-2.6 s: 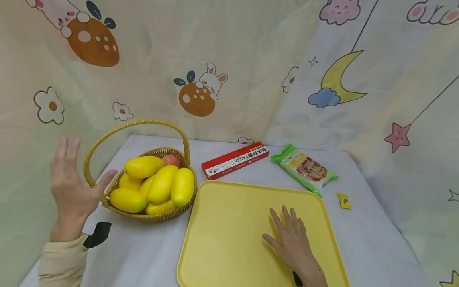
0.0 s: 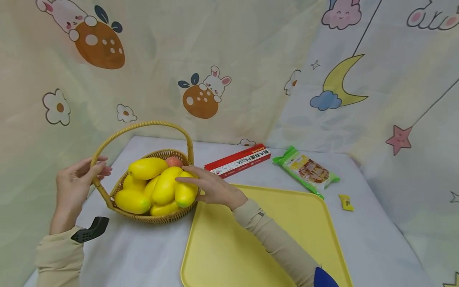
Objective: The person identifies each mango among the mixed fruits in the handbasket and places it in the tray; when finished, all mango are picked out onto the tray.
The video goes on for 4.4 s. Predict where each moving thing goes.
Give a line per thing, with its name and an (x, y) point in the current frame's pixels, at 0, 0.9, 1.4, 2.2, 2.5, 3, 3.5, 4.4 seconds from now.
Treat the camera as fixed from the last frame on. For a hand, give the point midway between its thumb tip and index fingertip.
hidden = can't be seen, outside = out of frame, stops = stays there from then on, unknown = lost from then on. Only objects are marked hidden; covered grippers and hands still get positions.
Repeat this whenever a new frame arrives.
yellow mango: (186, 190) (189, 186) (215, 190) (207, 195) stops
right hand: (186, 192) (189, 190) (218, 191) (213, 195) (213, 191) (185, 177) (166, 184) (163, 189)

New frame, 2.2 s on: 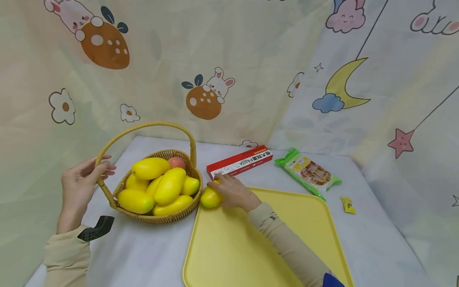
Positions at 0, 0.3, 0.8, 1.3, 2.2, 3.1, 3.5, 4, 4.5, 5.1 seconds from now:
yellow mango: (170, 186) (170, 186) (170, 186) (169, 189) (167, 190) (209, 188) (226, 198) (233, 204) stops
right hand: (215, 196) (215, 192) (188, 178) (169, 184) (167, 189) (210, 190) (227, 200) (235, 206) (234, 205) (215, 191)

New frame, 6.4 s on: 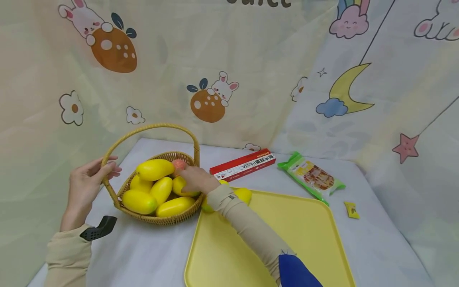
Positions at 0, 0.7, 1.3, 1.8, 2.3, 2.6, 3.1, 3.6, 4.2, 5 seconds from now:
yellow mango: (186, 187) (183, 187) (184, 183) (202, 176) (239, 183) (253, 188) (264, 196) (264, 199) (266, 200) (271, 197)
right hand: (179, 184) (176, 188) (178, 186) (197, 177) (234, 185) (249, 190) (260, 197) (260, 201) (254, 193) (204, 185)

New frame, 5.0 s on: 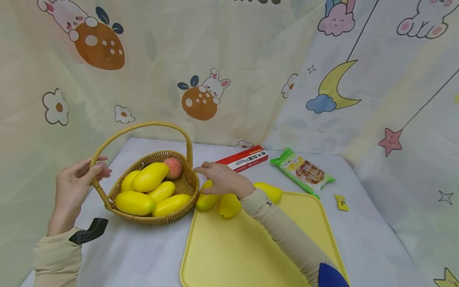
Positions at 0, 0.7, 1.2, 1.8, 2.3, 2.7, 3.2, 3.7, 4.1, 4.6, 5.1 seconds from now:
yellow mango: (171, 206) (171, 206) (169, 206) (168, 205) (167, 205) (169, 202) (178, 190) (211, 186) (248, 186) (278, 187) (293, 193)
right hand: (198, 184) (169, 201) (167, 207) (166, 210) (166, 210) (167, 207) (174, 193) (210, 189) (246, 188) (276, 189) (292, 194)

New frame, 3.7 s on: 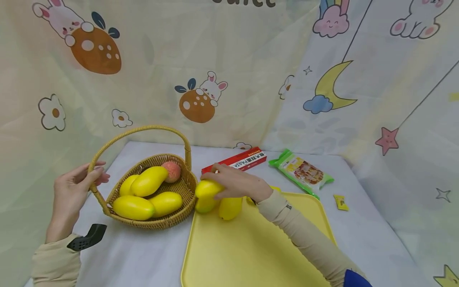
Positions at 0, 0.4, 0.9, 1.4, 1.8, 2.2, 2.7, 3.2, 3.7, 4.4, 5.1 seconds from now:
yellow mango: (210, 188) (247, 187) (277, 188) (292, 194) (295, 199) (296, 199) (295, 200) (298, 204) stops
right hand: (209, 191) (245, 189) (275, 190) (291, 195) (294, 199) (294, 201) (292, 200) (273, 190) (220, 191) (177, 187) (151, 183)

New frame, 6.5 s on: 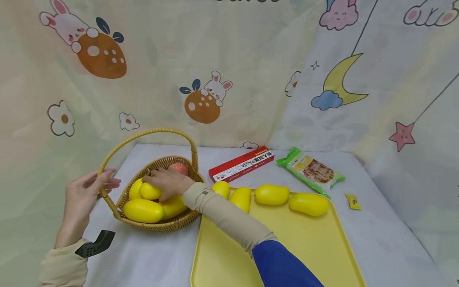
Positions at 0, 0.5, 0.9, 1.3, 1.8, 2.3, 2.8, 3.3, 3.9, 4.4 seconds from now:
yellow mango: (153, 188) (154, 189) (157, 191) (168, 194) (192, 206) (201, 223) (205, 232) (209, 237) (208, 235) (211, 231)
right hand: (150, 192) (152, 192) (155, 195) (168, 198) (192, 209) (198, 226) (202, 236) (207, 240) (206, 238) (190, 215)

